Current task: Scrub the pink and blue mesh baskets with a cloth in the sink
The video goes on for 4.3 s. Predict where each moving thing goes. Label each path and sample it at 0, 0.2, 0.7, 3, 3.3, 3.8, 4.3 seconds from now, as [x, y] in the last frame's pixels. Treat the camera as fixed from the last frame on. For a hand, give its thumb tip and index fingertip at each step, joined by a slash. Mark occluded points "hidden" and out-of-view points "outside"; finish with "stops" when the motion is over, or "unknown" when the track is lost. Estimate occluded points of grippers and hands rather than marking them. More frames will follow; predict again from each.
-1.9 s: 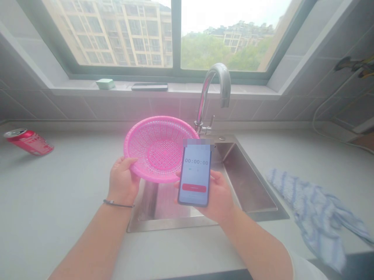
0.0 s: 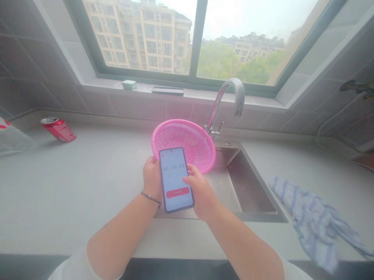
pink mesh basket: [184, 144] [183, 144] [181, 145] [187, 154] [187, 160] [195, 166] [138, 141]
smartphone: [176, 180] [174, 179] [173, 180] [234, 99] stops
blue and white striped cloth: [314, 217] [314, 217] [314, 217] [314, 217] [314, 217] [312, 183] [265, 178]
left hand: [169, 156]/[162, 162] [167, 157]/[161, 162] [168, 158]/[159, 164] [169, 155]/[165, 156] [171, 160]/[167, 161] [178, 163]/[169, 166] [115, 151]/[111, 148]
right hand: [180, 179]/[179, 166] [180, 191]/[176, 166] [162, 192]/[181, 164] [249, 108]/[249, 88] [305, 186]/[310, 184] [321, 176]/[321, 179] [275, 159]/[274, 163]

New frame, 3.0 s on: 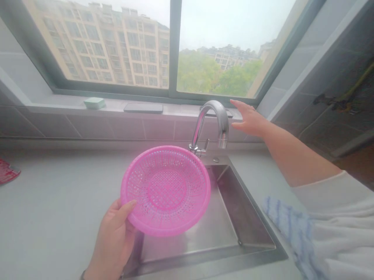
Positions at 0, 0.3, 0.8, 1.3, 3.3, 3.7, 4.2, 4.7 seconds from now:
pink mesh basket: [166, 190] [166, 197] [176, 206] [101, 177] [194, 213] [195, 201] [179, 187] [191, 202]
blue and white striped cloth: [292, 233] [292, 233] [308, 217] [259, 222] [198, 194] [175, 197] [160, 220] [206, 206]
left hand: [140, 199]/[137, 196] [144, 205]/[140, 204] [153, 207]/[141, 213] [63, 200]/[55, 196] [174, 225]/[174, 203] [178, 224]/[170, 185] [145, 198]/[153, 188] [162, 220]/[149, 183]
right hand: [232, 124]/[230, 104] [297, 208]/[300, 202] [315, 207]/[315, 208] [268, 196]/[266, 194] [200, 191]/[207, 175] [180, 177]/[181, 169] [149, 212]/[143, 201] [198, 229]/[191, 225]

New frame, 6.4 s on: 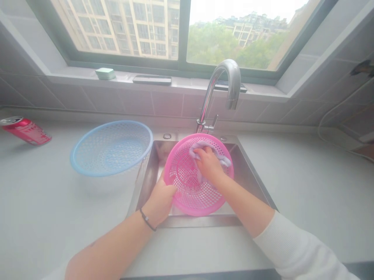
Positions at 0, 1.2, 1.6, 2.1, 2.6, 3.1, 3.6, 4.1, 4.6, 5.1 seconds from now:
pink mesh basket: [198, 174] [196, 155] [200, 156] [196, 158] [198, 164] [196, 157] [188, 163] [187, 158] [190, 166] [189, 162]
blue and white striped cloth: [207, 156] [182, 180] [172, 171] [221, 169] [206, 149] [171, 167] [221, 162] [182, 193] [202, 178] [202, 188]
left hand: [180, 192]/[180, 163] [162, 163]/[165, 152] [164, 166]/[174, 156] [174, 177]/[163, 150] [183, 189]/[180, 158] [171, 170]/[174, 154] [174, 181]/[167, 151] [170, 180]/[163, 153] [173, 184]/[165, 154] [173, 183]/[168, 154]
right hand: [198, 159]/[193, 153] [176, 190]/[174, 194] [166, 167]/[162, 168] [199, 183]/[199, 185] [201, 137]/[200, 134] [165, 159]/[163, 158] [200, 172]/[197, 171] [171, 178]/[170, 172] [198, 186]/[192, 176] [195, 178]/[191, 177]

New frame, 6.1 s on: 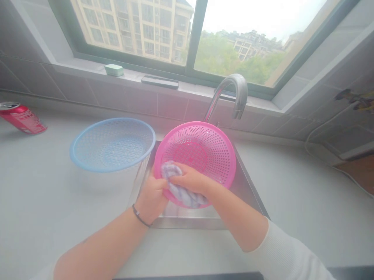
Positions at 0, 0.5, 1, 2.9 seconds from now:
pink mesh basket: [195, 161] [187, 165] [193, 168] [191, 172]
blue and white striped cloth: [181, 187] [222, 161] [239, 180] hidden
left hand: [176, 183]/[175, 160] [171, 176]/[165, 155] [175, 184]/[170, 161] [160, 160]/[151, 156]
right hand: [171, 180]/[164, 173] [221, 169]/[219, 162] [233, 185]/[235, 177] unknown

